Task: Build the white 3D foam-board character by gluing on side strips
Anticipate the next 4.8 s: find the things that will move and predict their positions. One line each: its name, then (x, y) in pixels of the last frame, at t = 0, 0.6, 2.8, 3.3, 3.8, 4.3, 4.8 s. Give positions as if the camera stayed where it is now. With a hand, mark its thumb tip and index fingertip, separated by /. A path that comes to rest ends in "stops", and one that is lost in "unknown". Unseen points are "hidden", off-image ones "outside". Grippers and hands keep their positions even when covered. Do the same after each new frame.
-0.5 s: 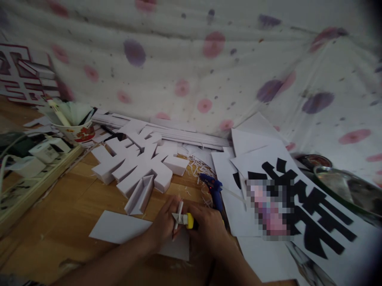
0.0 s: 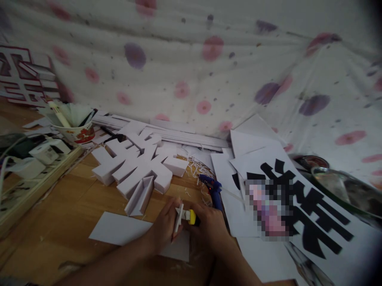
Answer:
yellow and black utility knife: (196, 218) (204, 208) (192, 224) (193, 223) (197, 218) (204, 208) (198, 202)
small white foam-board piece: (178, 218) (180, 211) (176, 210) (178, 212) (179, 216) (179, 213) (179, 209)
left hand: (181, 196)/(183, 213) (177, 194)/(179, 201) (181, 195)/(181, 209) (182, 198)/(183, 209) (180, 198)/(183, 212) unknown
right hand: (189, 221)/(188, 215) (195, 207)/(192, 208) (187, 226)/(183, 220) (189, 224)/(182, 218) (189, 221)/(190, 215) (201, 209)/(198, 202) (191, 201)/(198, 187)

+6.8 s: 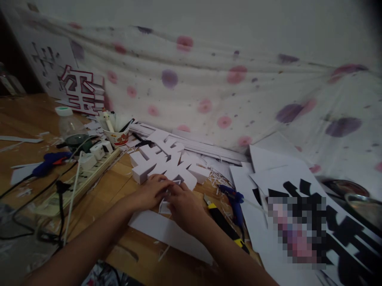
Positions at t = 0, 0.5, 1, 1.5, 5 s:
yellow and black utility knife: (226, 225) (226, 225) (226, 225) (226, 225) (214, 230)
small white foam-board piece: (167, 199) (166, 201) (166, 203) (166, 203) (201, 211)
left hand: (163, 192)/(175, 186) (164, 192)/(176, 186) (165, 192)/(176, 187) (165, 189)/(173, 186) (204, 202)/(203, 193)
right hand: (169, 203)/(165, 203) (172, 206)/(168, 206) (172, 206)/(168, 207) (173, 210)/(167, 204) (210, 231)/(204, 220)

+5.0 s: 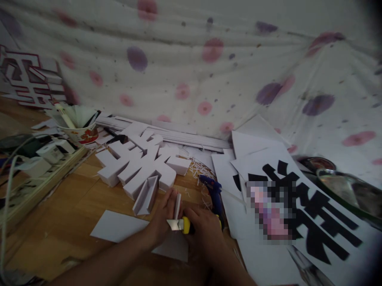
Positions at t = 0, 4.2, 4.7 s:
yellow and black utility knife: (190, 226) (202, 200) (187, 204)
small white foam-board piece: (177, 207) (180, 219) (159, 198)
left hand: (179, 198)/(180, 187) (181, 205)/(185, 203) (159, 189)/(161, 190)
right hand: (186, 227)/(179, 216) (196, 199)/(199, 188) (183, 203)/(182, 191)

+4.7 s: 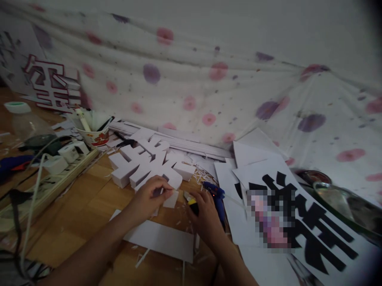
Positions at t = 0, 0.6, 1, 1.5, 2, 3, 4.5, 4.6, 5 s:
yellow and black utility knife: (194, 207) (202, 216) stops
small white foam-board piece: (171, 199) (150, 204) (150, 203) (149, 206) (149, 207) (151, 205) (181, 180) stops
blue hot glue gun: (215, 194) (215, 194) (215, 194) (215, 194) (215, 194) (215, 194) (212, 199) (208, 199) (206, 200)
left hand: (171, 190)/(172, 191) (145, 186)/(150, 182) (149, 195)/(160, 193) (148, 195)/(161, 190) (149, 194)/(161, 189) (154, 211)/(156, 201) (173, 181)/(176, 181) stops
right hand: (189, 206)/(188, 194) (156, 201)/(151, 197) (157, 203)/(153, 205) (154, 209)/(151, 213) (155, 211)/(150, 213) (182, 208)/(181, 212) (208, 208)/(204, 210) (205, 208)/(201, 209) (203, 211)/(201, 206)

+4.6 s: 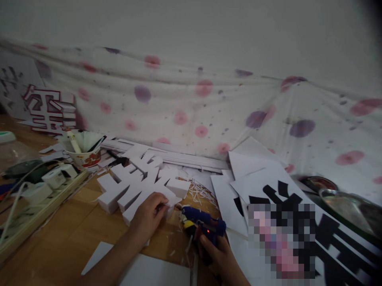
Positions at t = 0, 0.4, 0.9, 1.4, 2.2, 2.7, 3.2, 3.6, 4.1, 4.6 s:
small white foam-board piece: (173, 203) (173, 203) (173, 203) (173, 203) (173, 198) (173, 199) (174, 202) (175, 205) (174, 202) (170, 195)
blue hot glue gun: (204, 222) (202, 222) (204, 220) (206, 217) (214, 221) (213, 221) (214, 220) (215, 220) (218, 220) (215, 223)
left hand: (164, 204)/(168, 204) (163, 204)/(169, 204) (164, 204)/(169, 204) (164, 204)/(169, 205) (166, 199)/(163, 200) (167, 199)/(163, 201) (169, 201)/(164, 204) (170, 205)/(165, 205) (168, 203)/(164, 203) (165, 198)/(160, 198)
right hand: (201, 234)/(197, 234) (199, 237)/(198, 230) (199, 233)/(198, 238) (202, 227)/(202, 238) (207, 231)/(203, 235) (207, 232)/(203, 236) (207, 231)/(204, 237) (209, 230)/(206, 237) (209, 229)/(204, 231) (206, 233)/(201, 233)

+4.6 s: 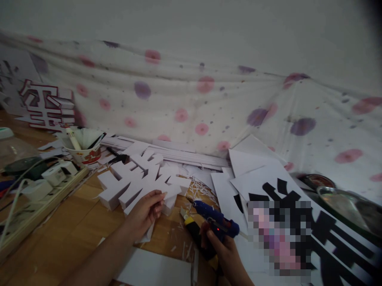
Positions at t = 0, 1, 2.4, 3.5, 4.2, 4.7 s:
small white foam-board piece: (171, 192) (174, 194) (174, 194) (175, 194) (172, 193) (160, 204)
blue hot glue gun: (216, 220) (211, 215) (204, 218) (196, 225) (213, 212) (214, 216)
left hand: (167, 195)/(161, 195) (169, 197)/(165, 201) (169, 197)/(164, 202) (169, 197)/(165, 202) (168, 196)/(164, 202) (153, 210)/(149, 210)
right hand: (207, 229)/(202, 229) (202, 223)/(200, 226) (196, 229)/(196, 229) (191, 236)/(191, 225) (209, 217)/(212, 223) (221, 246)/(230, 249)

